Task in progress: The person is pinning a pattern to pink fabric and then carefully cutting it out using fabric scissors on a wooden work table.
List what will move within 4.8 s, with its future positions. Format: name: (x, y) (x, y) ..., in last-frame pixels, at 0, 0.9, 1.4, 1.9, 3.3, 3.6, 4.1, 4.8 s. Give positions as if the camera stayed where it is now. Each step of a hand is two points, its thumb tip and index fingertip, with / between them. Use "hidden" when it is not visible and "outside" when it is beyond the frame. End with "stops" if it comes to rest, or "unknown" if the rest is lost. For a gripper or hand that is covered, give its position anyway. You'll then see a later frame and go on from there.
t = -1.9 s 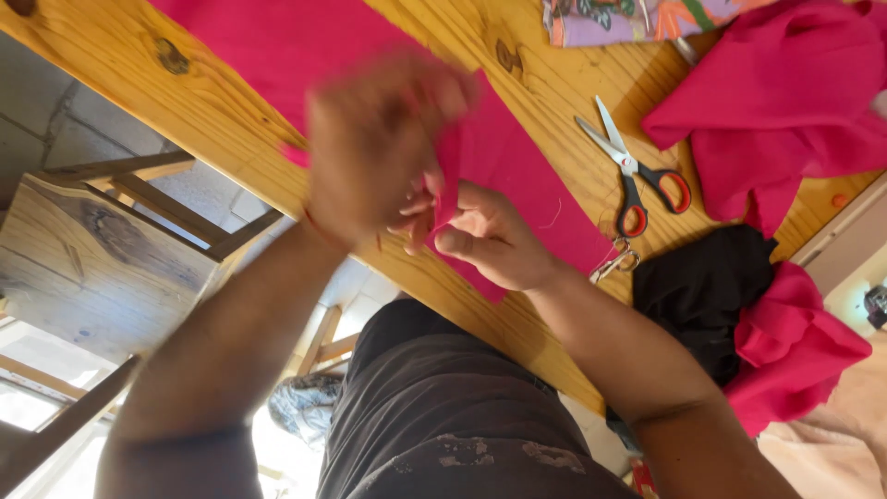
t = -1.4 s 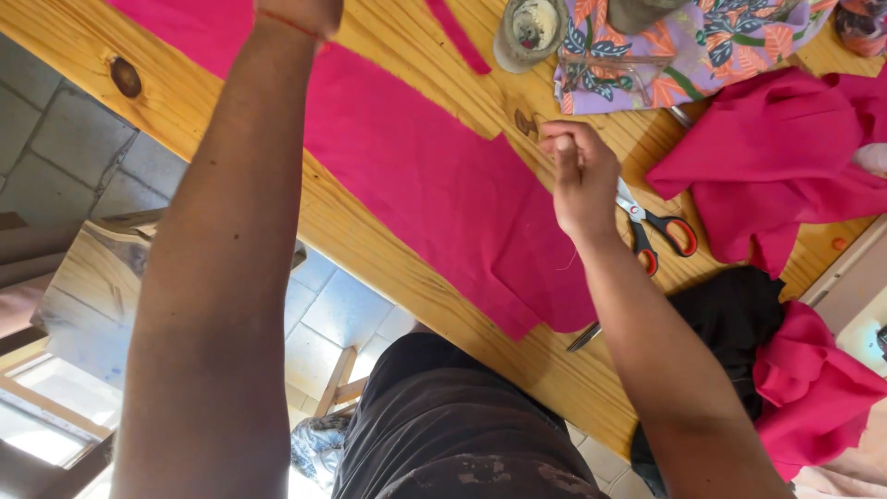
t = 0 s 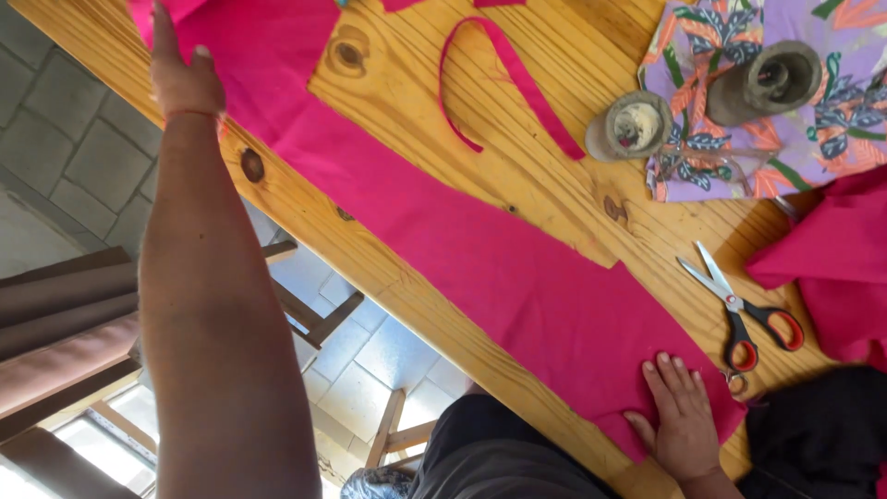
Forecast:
long pink fabric piece: (457, 249) (534, 304) (598, 365) (622, 395) (595, 365) (592, 362) (585, 351) (588, 356)
left hand: (196, 50)/(152, 1) (632, 471)/(626, 464) (636, 434)/(633, 441) (566, 361)/(563, 369) (540, 345)/(539, 351) (559, 344)/(537, 350) (536, 350)/(531, 349) (577, 404)/(578, 391)
right hand: (627, 411)/(646, 365) (682, 398)/(660, 373) (684, 431)/(657, 421) (652, 424)/(631, 420) (597, 426)/(579, 405) stops

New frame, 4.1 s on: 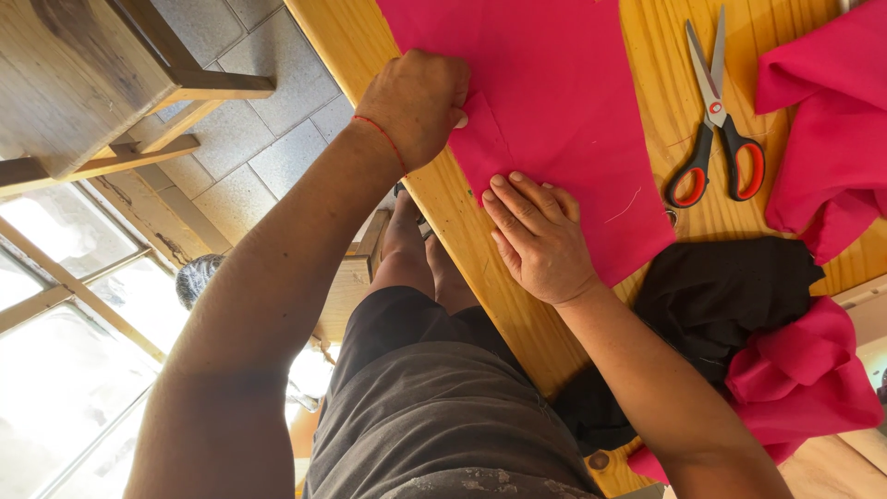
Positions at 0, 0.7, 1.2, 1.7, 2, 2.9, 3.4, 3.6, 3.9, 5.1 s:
long pink fabric piece: (527, 76) (533, 62) (531, 62) (529, 66) (527, 70) (527, 75) (534, 78) (516, 57) stops
left hand: (457, 120)/(450, 112) (485, 172)/(492, 160) (470, 189)/(481, 154) (452, 115)/(438, 106) (449, 112)/(436, 107) (447, 110)/(454, 88) (476, 130)/(467, 147) (500, 160)/(482, 131) (503, 176)/(481, 129) (493, 195)/(479, 127)
right hand: (495, 226)/(484, 195) (494, 230)/(484, 194) (494, 231)/(484, 193) (496, 224)/(485, 194) (497, 225)/(485, 194) (498, 225)/(486, 195) (490, 232)/(486, 195) (482, 252)/(486, 194) (484, 262)/(492, 200) (714, 165)/(741, 140)

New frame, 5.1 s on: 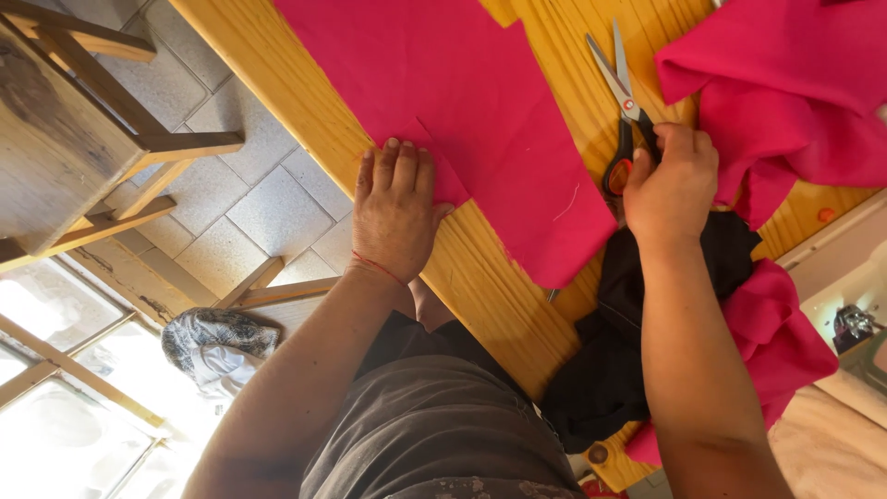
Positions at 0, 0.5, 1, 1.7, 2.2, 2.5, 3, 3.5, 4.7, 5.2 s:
scissors with black and red handles: (631, 111) (632, 111) (597, 201) (529, 268) (520, 266) (516, 262) (502, 255) (501, 254) (497, 246) (496, 245)
right hand: (645, 157)/(660, 132) (655, 157)/(665, 145) (612, 247)/(592, 235) (553, 322)/(546, 314) (541, 315)/(547, 317) (533, 311)/(538, 309) (512, 305)/(520, 299) (508, 303)/(515, 299) (503, 293)/(512, 289) (505, 293)/(514, 291)

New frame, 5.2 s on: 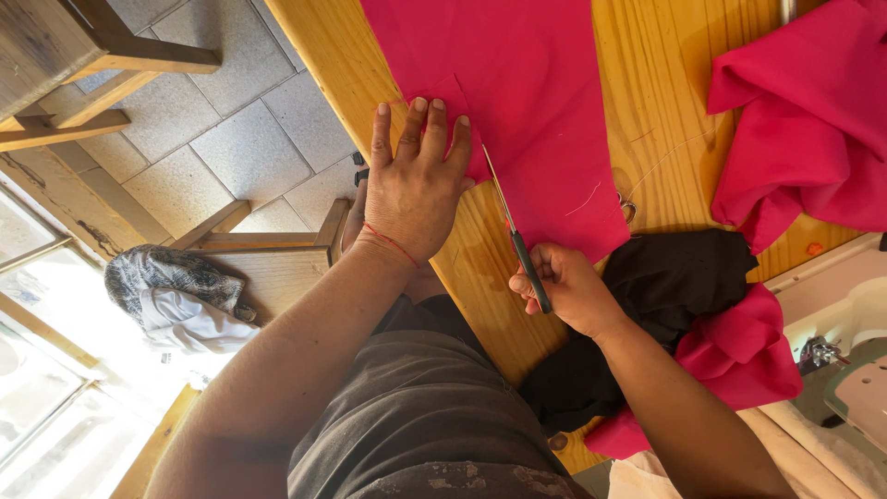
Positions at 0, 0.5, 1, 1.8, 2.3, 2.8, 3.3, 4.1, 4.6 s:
scissors with black and red handles: (513, 230) (510, 223) (510, 216) (508, 207) (509, 202) (508, 194) (507, 192) (505, 186) (504, 182)
right hand: (508, 280)/(517, 279) (504, 275)/(513, 272) (504, 268)/(515, 266) (504, 259)/(516, 260) (502, 253)/(517, 254) (502, 246)/(516, 246) (501, 243)/(516, 245) (500, 239)/(515, 241) (500, 235)/(516, 237)

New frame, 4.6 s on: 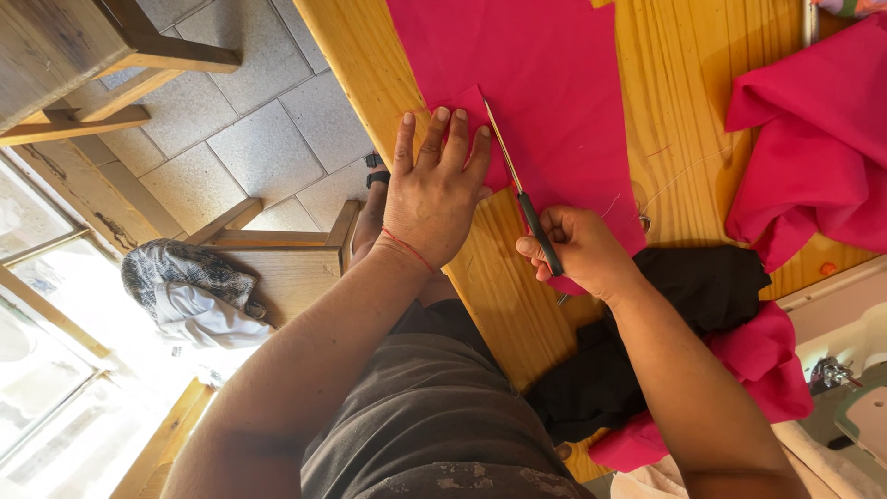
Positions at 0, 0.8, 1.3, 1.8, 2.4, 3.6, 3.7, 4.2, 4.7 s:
long pink fabric piece: (518, 65) (518, 65) (518, 65) (512, 56) (518, 28) outside outside outside outside
scissors with black and red handles: (521, 191) (519, 181) (559, 205) (569, 239) (477, 259) (376, 168) (377, 168) (380, 177) (381, 170)
left hand: (488, 187)/(487, 134) (489, 185)/(487, 133) (491, 181)/(482, 133) (453, 129)/(437, 111) outside outside outside outside outside
right hand: (515, 244)/(530, 246) (513, 235)/(528, 237) (543, 267)/(553, 255) (583, 253)/(606, 240) (526, 271)/(524, 234) (444, 187)/(428, 131) (444, 185)/(428, 132) (447, 185)/(430, 136) (446, 190)/(436, 138)

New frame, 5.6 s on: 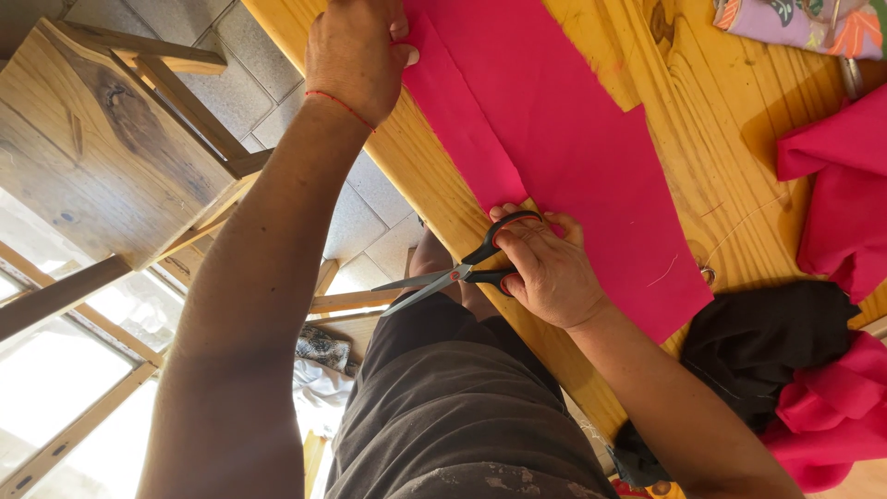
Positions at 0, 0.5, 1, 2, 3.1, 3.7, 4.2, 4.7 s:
long pink fabric piece: (534, 118) (529, 110) (555, 106) stops
scissors with black and red handles: (460, 273) (458, 272) (456, 275) (461, 276) (459, 274) (472, 296) (581, 273) (578, 266)
short gray stone cup: hidden hidden outside outside (408, 37) stops
left hand: (405, 59)/(396, 42) (411, 59)/(389, 37) outside (436, 22)/outside (480, 121)/(490, 126) (491, 229)/(515, 196) (494, 241)/(514, 206) (497, 247)/(513, 208)
right hand: (519, 279)/(502, 242) (520, 276)/(503, 243) (511, 283)/(496, 246) (516, 278)/(503, 248) (510, 278)/(501, 242) (517, 291)/(509, 253) (590, 325)/(595, 324) (584, 314)/(595, 315)

